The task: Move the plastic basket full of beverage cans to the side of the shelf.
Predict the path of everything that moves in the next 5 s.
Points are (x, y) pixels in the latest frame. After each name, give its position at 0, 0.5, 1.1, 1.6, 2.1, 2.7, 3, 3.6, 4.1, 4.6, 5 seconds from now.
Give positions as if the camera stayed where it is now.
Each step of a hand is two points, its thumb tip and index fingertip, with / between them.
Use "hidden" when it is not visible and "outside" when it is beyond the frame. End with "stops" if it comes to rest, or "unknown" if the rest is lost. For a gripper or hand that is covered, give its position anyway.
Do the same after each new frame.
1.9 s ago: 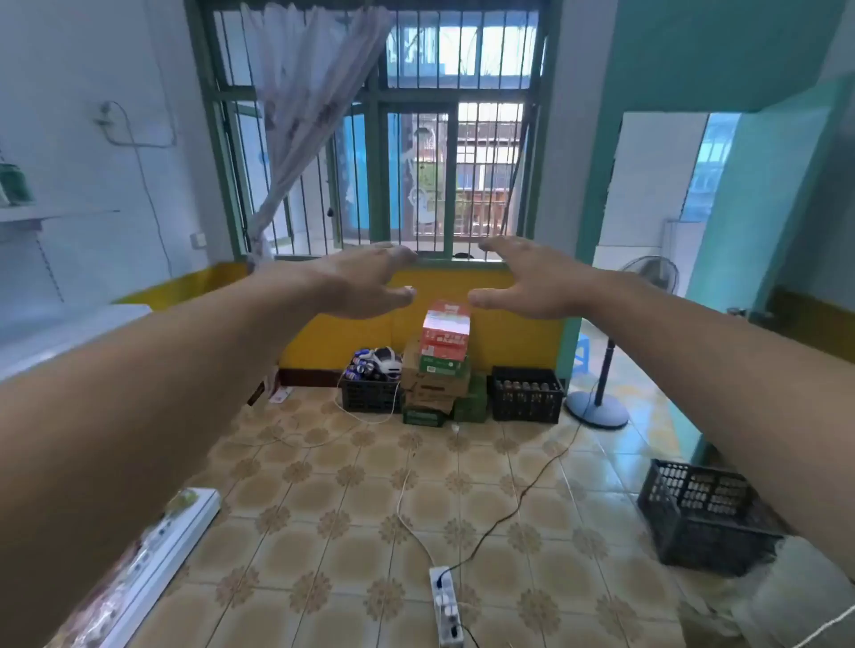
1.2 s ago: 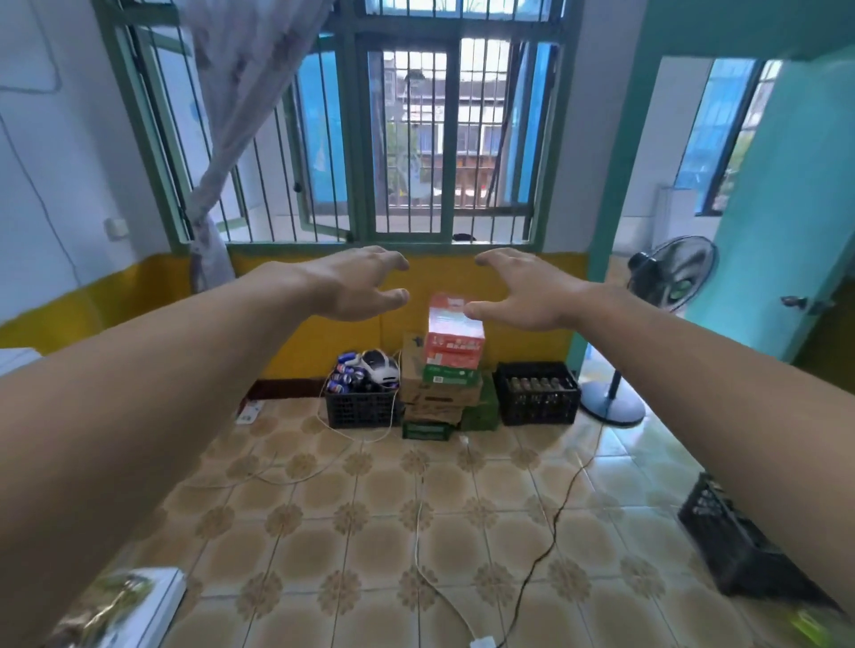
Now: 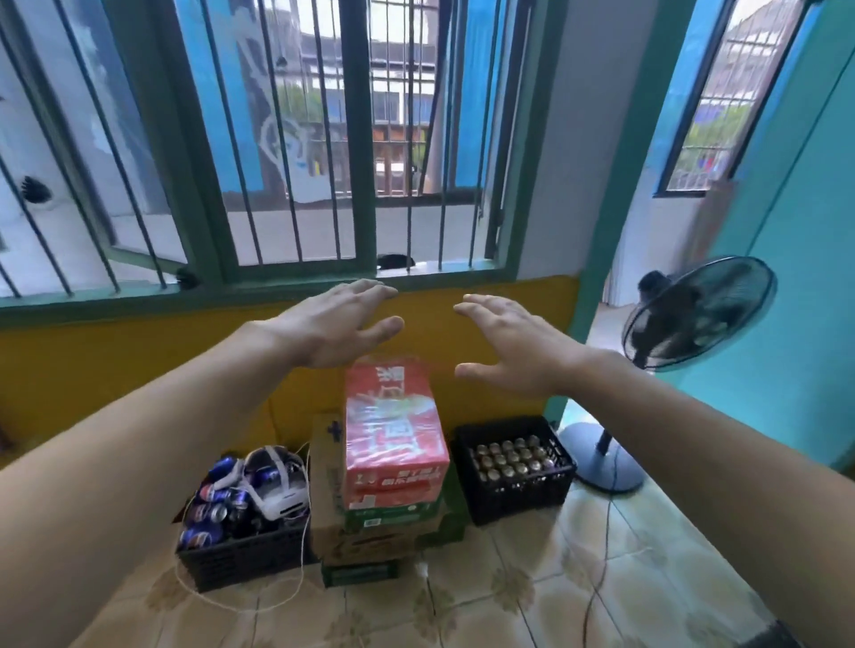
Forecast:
black plastic basket: (513, 468) (513, 468) (513, 468) (513, 468) (513, 468) (510, 463) (511, 463) (512, 464) (532, 439) (531, 376) (531, 349)
left hand: (404, 321)/(399, 283) (543, 290)/(536, 280) (521, 273)/(510, 270) (509, 327)/(500, 330) (497, 421)/(492, 421) (466, 447)/(468, 455) (468, 446)/(469, 457) (470, 454)/(473, 456) (484, 422)/(481, 429) (488, 345)/(485, 348) (474, 321)/(473, 329)
right hand: (451, 368)/(453, 297) (558, 312)/(559, 275) (532, 282)/(527, 262) (531, 337)/(531, 327) (539, 414)/(537, 406) (550, 435)/(558, 439) (546, 438)/(550, 443) (546, 438)/(552, 441) (567, 406)/(574, 407) (581, 339)/(587, 342) (576, 288)/(585, 302)

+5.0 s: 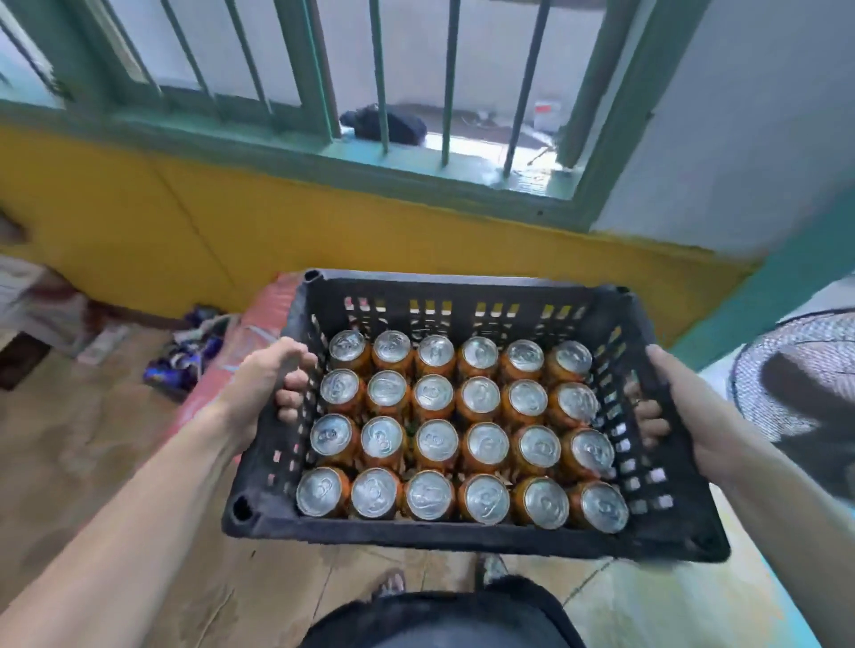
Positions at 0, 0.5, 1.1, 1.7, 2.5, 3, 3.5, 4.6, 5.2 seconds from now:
black plastic basket: (468, 418) (391, 461) outside hidden hidden hidden hidden hidden hidden
left hand: (310, 347)/(313, 360) (52, 475)/(86, 500) unknown
right hand: (647, 344)/(639, 392) (547, 268)/(560, 317) outside unknown

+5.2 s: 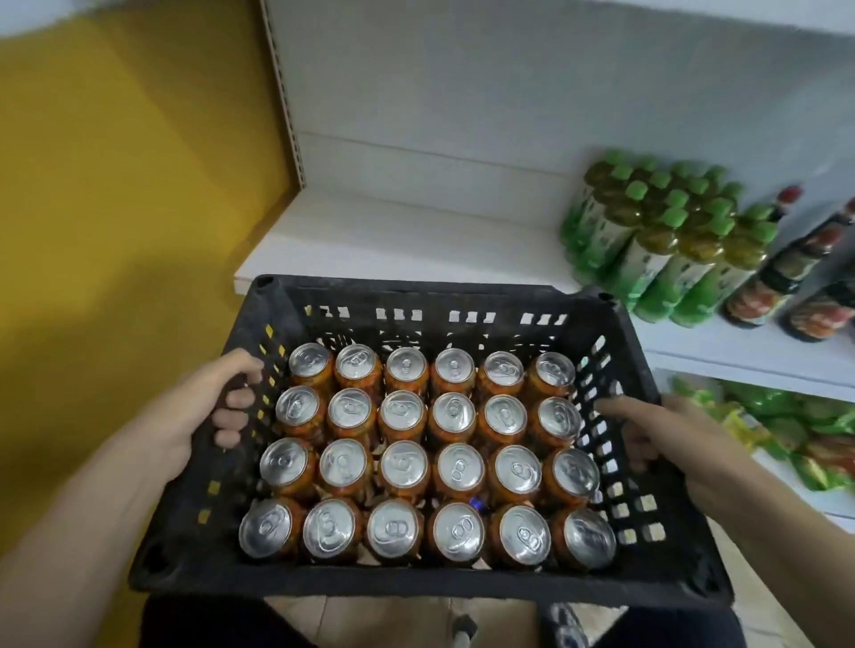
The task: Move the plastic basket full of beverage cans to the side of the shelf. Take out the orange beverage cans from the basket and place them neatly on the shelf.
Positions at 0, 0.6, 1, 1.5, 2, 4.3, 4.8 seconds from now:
black plastic basket: (434, 441) (424, 484) (385, 573) outside outside (276, 604) (281, 602)
blue Pepsi can: hidden hidden hidden (306, 493) (306, 493) (280, 527) outside
left hand: (263, 361)/(257, 375) (300, 441)/(297, 453) (254, 593)/(250, 611) outside outside outside outside
right hand: (593, 403)/(629, 413) (542, 469)/(559, 480) (493, 548)/(509, 560) (381, 581)/(390, 568) (331, 578)/(343, 562) (281, 534)/(275, 499) (265, 619)/(226, 596)

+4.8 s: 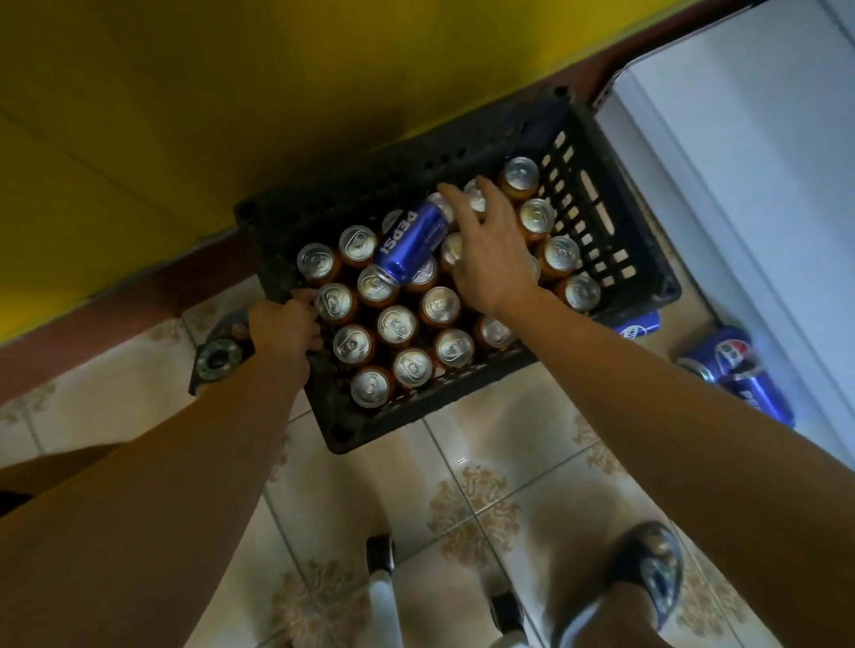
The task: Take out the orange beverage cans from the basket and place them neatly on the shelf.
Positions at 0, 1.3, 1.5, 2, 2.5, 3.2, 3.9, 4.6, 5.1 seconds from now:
black plastic basket: (454, 274) (528, 189) (536, 187) (542, 183) (535, 175) stops
blue Pepsi can: (414, 239) (639, 166) stops
left hand: (300, 304)/(315, 298) (443, 204)/(448, 208) (451, 201)/(452, 203) (507, 157)/(477, 135) unknown
right hand: (460, 260)/(451, 188) (691, 195)/(730, 187) (699, 173)/(735, 172) (725, 234)/(850, 122) outside outside outside (799, 91)/(820, 49) (698, 158)/(682, 154)

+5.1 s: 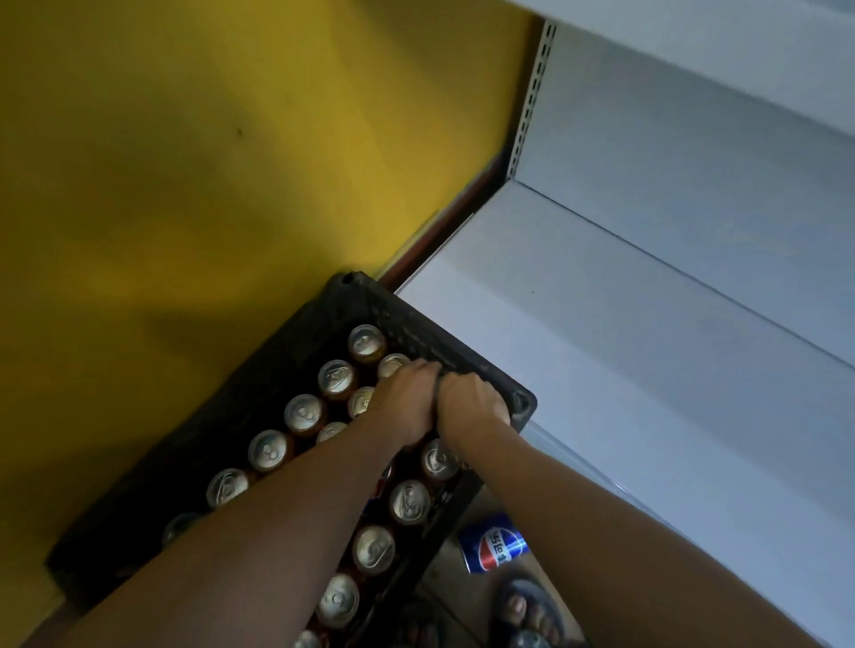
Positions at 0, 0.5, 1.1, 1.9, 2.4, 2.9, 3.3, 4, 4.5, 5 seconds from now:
orange soda can: hidden (433, 390) (453, 288) outside outside outside outside outside stops
left hand: (431, 396)/(439, 373) (429, 394)/(430, 373) (489, 346)/(472, 244) outside outside outside outside unknown
right hand: (459, 408)/(448, 399) (454, 393)/(442, 391) (423, 369)/(471, 267) outside outside outside outside unknown

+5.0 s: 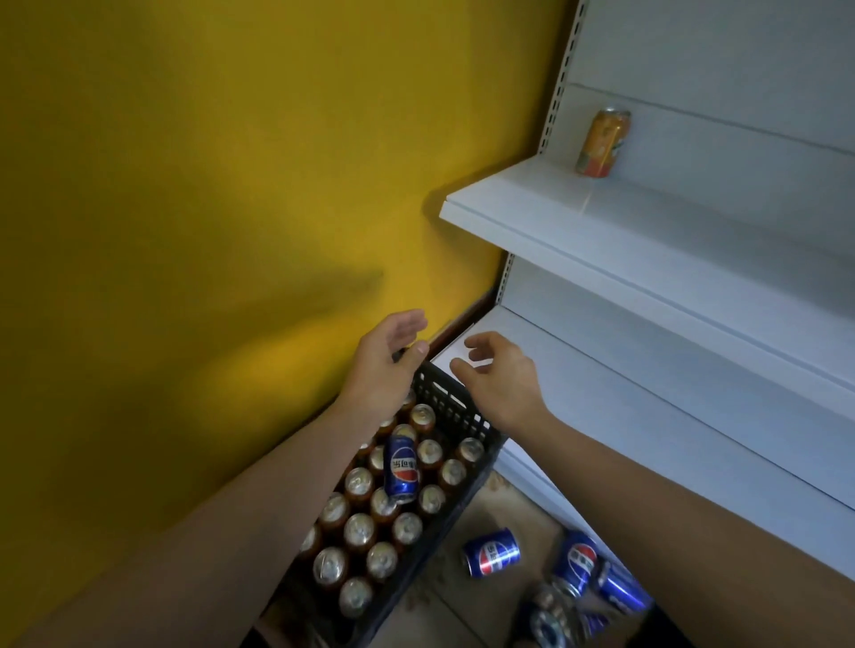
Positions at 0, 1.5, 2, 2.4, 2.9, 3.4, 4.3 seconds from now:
orange soda can: (422, 418) (424, 398) (446, 308) (575, 193) (622, 190) (632, 161) (639, 141)
left hand: (422, 345)/(423, 315) (426, 413)/(420, 391) (444, 314)/(440, 292) (559, 175)/(572, 143) (608, 183)/(611, 152) (614, 176)/(628, 153) (632, 167)/(644, 158)
right hand: (454, 355)/(466, 341) (413, 410)/(427, 398) (441, 316)/(449, 301) (571, 188)/(584, 162) (618, 183)/(637, 160) (620, 176)/(651, 161) (624, 172)/(641, 163)

